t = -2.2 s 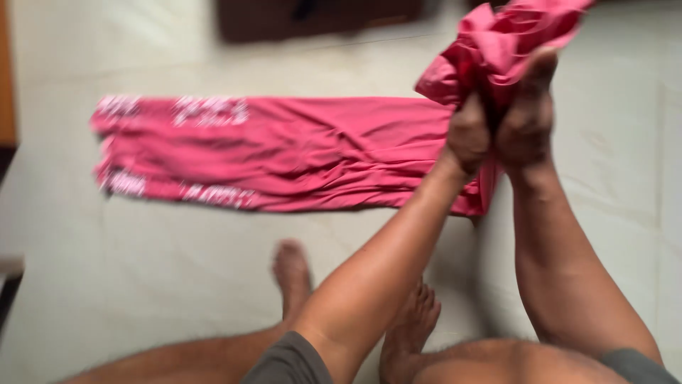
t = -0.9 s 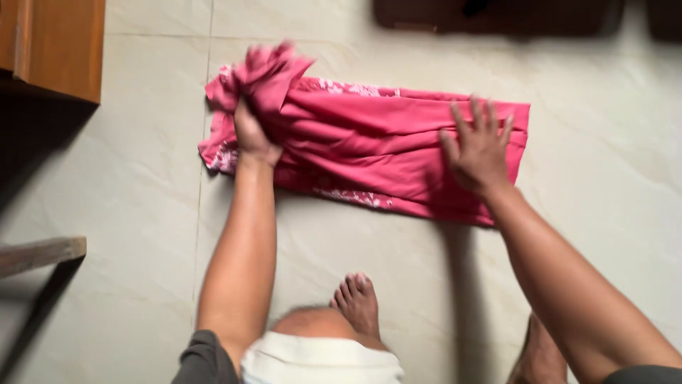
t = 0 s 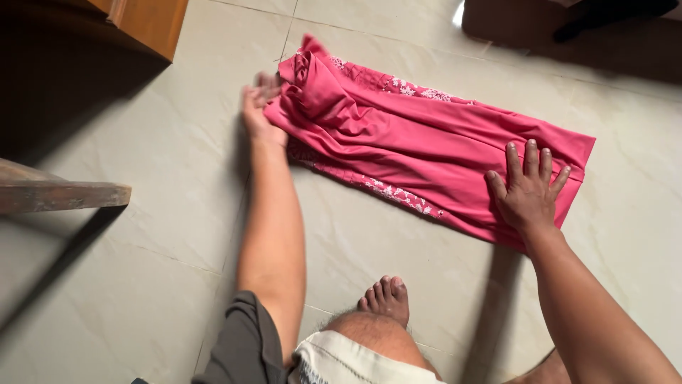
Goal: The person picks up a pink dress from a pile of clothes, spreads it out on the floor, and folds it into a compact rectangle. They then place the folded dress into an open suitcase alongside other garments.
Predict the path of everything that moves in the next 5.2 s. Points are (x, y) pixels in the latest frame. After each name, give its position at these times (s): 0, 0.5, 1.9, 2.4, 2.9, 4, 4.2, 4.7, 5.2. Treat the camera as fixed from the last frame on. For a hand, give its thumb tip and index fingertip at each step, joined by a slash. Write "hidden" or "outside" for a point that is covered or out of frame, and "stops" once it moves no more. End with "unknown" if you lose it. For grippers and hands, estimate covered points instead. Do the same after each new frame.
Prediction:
pink dress with white embroidery: (426, 147) (425, 147) (400, 156) (426, 145) (420, 142) (413, 149) (390, 158) (417, 154) (362, 120)
left hand: (251, 91)/(260, 82) (311, 86)/(298, 85) (284, 81)/(276, 59) (289, 132)/(279, 141) (276, 120)/(267, 123) (530, 266)/(555, 227) (540, 272)/(553, 249) (567, 255)/(560, 247) (344, 137)/(342, 139)
right hand: (487, 176)/(509, 146) (490, 177)/(511, 147) (515, 153)/(517, 144) (440, 192)/(450, 179) (451, 192)/(456, 187) (575, 168)/(589, 178) (556, 162)/(567, 176) (585, 141)/(588, 144) (405, 36)/(407, 40)

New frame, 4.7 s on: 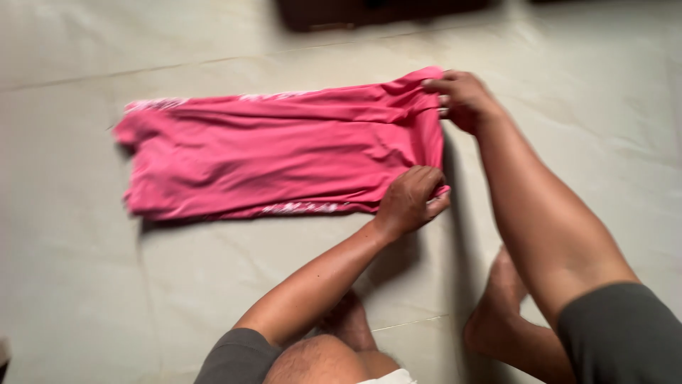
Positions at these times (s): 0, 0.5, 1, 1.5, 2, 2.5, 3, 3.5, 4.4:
pink dress with white embroidery: (286, 151) (210, 141) (165, 167) (145, 176) (122, 169) outside (106, 189) (116, 174) (113, 186)
left hand: (442, 193)/(434, 189) (196, 166)/(196, 169) (136, 197)/(129, 197) (75, 214)/(57, 233) (27, 212)/(17, 210) (1, 278)/outside (96, 265)/(80, 268) (88, 209)/(93, 219) (99, 225)/(120, 214)
right hand: (424, 84)/(428, 85) (211, 39)/(216, 41) (123, 66)/(126, 56) (77, 104)/(49, 86) (72, 114)/(55, 100) (80, 140)/(57, 138) (187, 162)/(194, 136) (149, 152)/(171, 144) (149, 166)/(153, 164)

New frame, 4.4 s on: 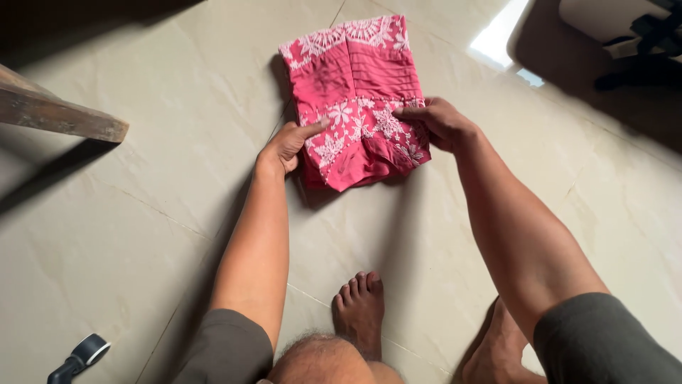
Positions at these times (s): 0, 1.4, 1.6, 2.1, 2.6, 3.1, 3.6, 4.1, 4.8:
pink dress with white embroidery: (356, 101) (364, 98) (366, 103) (369, 103) (369, 113) (394, 120) outside outside outside
left hand: (325, 121)/(331, 122) (319, 97)/(315, 77) (316, 98)/(297, 93) (322, 102)/(312, 126) (323, 124)/(304, 126) (346, 120)/(346, 122) (634, 102)/(630, 73) outside outside
right hand: (398, 108)/(392, 107) (424, 87)/(421, 67) (417, 89)/(427, 74) (411, 105)/(429, 121) (409, 118)/(437, 110) (444, 121)/(441, 122) outside outside outside

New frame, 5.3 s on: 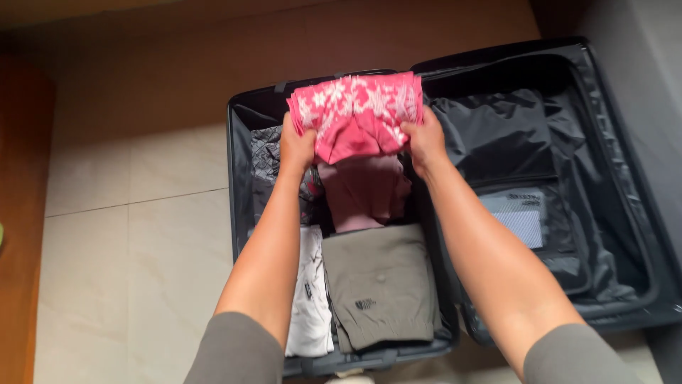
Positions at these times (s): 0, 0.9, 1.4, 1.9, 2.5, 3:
pink dress with white embroidery: (356, 115) (358, 97) (378, 246) (376, 251) (376, 263) (371, 247)
left hand: (314, 131)/(307, 115) (324, 116)/(308, 99) (403, 284)/(392, 275) (369, 283)/(358, 283) (346, 252)/(331, 257) (340, 238)/(343, 230)
right hand: (403, 125)/(404, 108) (392, 111)/(393, 99) (375, 199)/(355, 198) (402, 207)/(407, 196) (402, 294)/(426, 292) (375, 270)/(362, 258)

